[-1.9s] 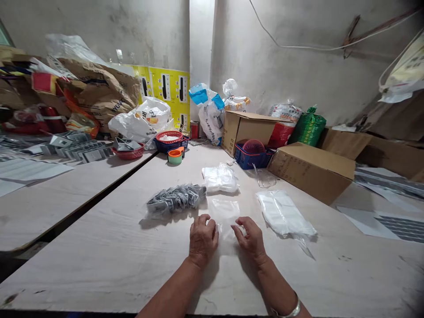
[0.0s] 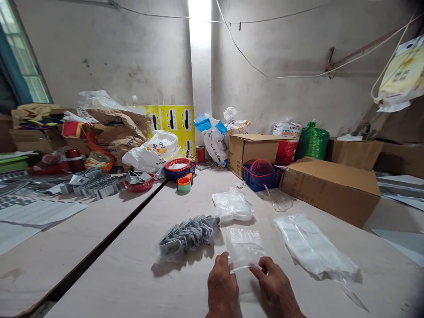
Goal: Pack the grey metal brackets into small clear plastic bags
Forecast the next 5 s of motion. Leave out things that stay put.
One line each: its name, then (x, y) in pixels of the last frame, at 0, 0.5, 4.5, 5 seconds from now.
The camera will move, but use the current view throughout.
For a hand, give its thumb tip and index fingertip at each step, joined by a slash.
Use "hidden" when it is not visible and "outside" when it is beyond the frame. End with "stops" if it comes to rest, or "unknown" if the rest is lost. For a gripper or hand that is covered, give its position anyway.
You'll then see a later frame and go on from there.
left hand: (224, 268)/(230, 255) (230, 270)/(234, 270) unknown

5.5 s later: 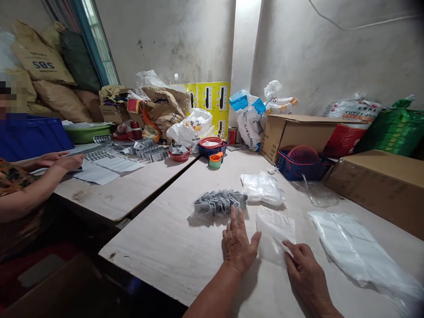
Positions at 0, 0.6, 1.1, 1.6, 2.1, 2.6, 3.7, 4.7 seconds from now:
left hand: (254, 233)/(242, 210) (253, 228)/(239, 209) (249, 223)/(234, 208) (248, 223)/(233, 209) (242, 219)/(226, 209) (255, 232)/(248, 220) (268, 240)/(259, 232) (262, 244)/(259, 244)

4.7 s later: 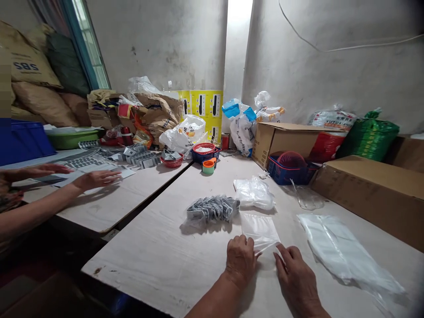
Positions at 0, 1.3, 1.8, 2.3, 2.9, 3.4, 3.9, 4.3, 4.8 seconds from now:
small clear plastic bag: (260, 237) hidden hidden hidden (259, 231) (267, 229) (278, 236) (276, 242) (269, 243)
grey metal bracket: hidden (143, 186) (143, 184) (204, 211) (265, 270) (258, 248) (266, 247) (274, 253) (275, 253)
left hand: (255, 250)/(252, 250) (151, 192)/(134, 181) (148, 188)/(138, 184) (194, 214)/(196, 206) (258, 249)/(259, 267) (253, 237)/(253, 242) (264, 239)/(262, 248) (265, 247)/(257, 252) (260, 249)/(253, 258)

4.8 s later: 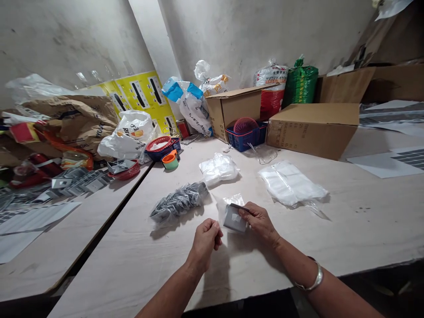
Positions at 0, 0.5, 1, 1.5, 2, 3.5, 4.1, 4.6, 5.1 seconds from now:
small clear plastic bag: (230, 213) (231, 214) (225, 213) (222, 221) (224, 223) (226, 245) (236, 229) (227, 228) (224, 236)
grey metal bracket: (236, 218) (235, 220) (226, 219) (220, 224) (224, 225) (226, 246) (233, 230) (227, 230) (224, 236)
left hand: (222, 222)/(219, 232) (225, 224)/(222, 233) (227, 228)/(225, 229) (218, 229)/(214, 234) (225, 238)/(223, 242) (221, 240)/(218, 244) (229, 249)/(234, 245) (228, 245)/(235, 240) (220, 244)/(220, 240)
right hand: (241, 209)/(240, 216) (240, 214)/(236, 217) (235, 229)/(232, 221) (242, 222)/(239, 222) (236, 215)/(240, 223) (240, 249)/(227, 239) (239, 253)/(229, 240) (233, 237)/(229, 236) (230, 224)/(224, 226)

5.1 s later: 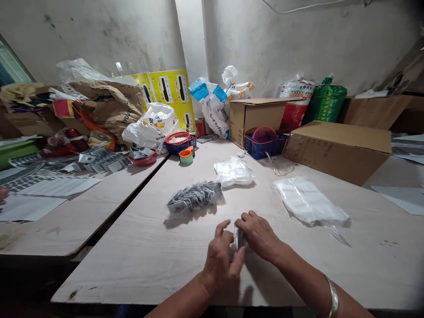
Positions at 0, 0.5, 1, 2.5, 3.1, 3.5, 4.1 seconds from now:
small clear plastic bag: (238, 237) (222, 188) (215, 192) hidden hidden hidden hidden
grey metal bracket: (238, 237) (222, 188) (215, 192) hidden hidden hidden hidden
small clear plastic bag: hidden hidden hidden (260, 207) (257, 216) (255, 223) (246, 224)
small clear plastic bag: hidden hidden hidden (263, 208) (260, 216) (259, 223) (278, 218)
left hand: (237, 244)/(238, 240) (211, 182)/(207, 180) (210, 185)/(209, 183) (253, 208)/(255, 216) (250, 211)/(250, 210) (250, 209)/(249, 214) (238, 205)/(236, 204)
right hand: (245, 226)/(239, 227) (229, 193)/(226, 187) (215, 205)/(212, 191) (260, 210)/(258, 211) (278, 199)/(271, 199) (268, 206)/(270, 197) (286, 201)/(288, 204)

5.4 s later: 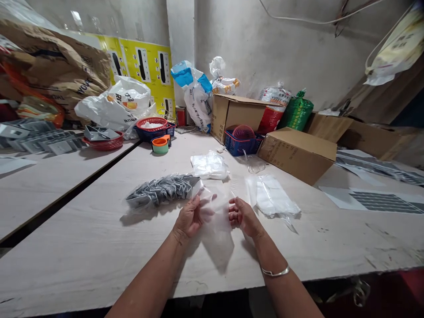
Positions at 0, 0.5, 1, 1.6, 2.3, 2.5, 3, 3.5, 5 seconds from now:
small clear plastic bag: (217, 223) (225, 216) (221, 207) (229, 213) (231, 209) (228, 210) (230, 212) (221, 205) (221, 208)
left hand: (202, 196)/(205, 189) (219, 218)/(215, 205) (207, 209)/(209, 197) (194, 198)/(201, 187) (219, 209)/(213, 208) (219, 213)/(212, 204) (219, 214)/(212, 203) (216, 207)/(209, 202) (209, 210)/(212, 205)
right hand: (235, 199)/(230, 204) (238, 200)/(243, 195) (241, 202)/(240, 189) (242, 197)/(239, 205) (238, 202)/(229, 206) (241, 199)/(233, 198) (243, 196)/(244, 194) (224, 217)/(225, 210) (234, 215)/(233, 205)

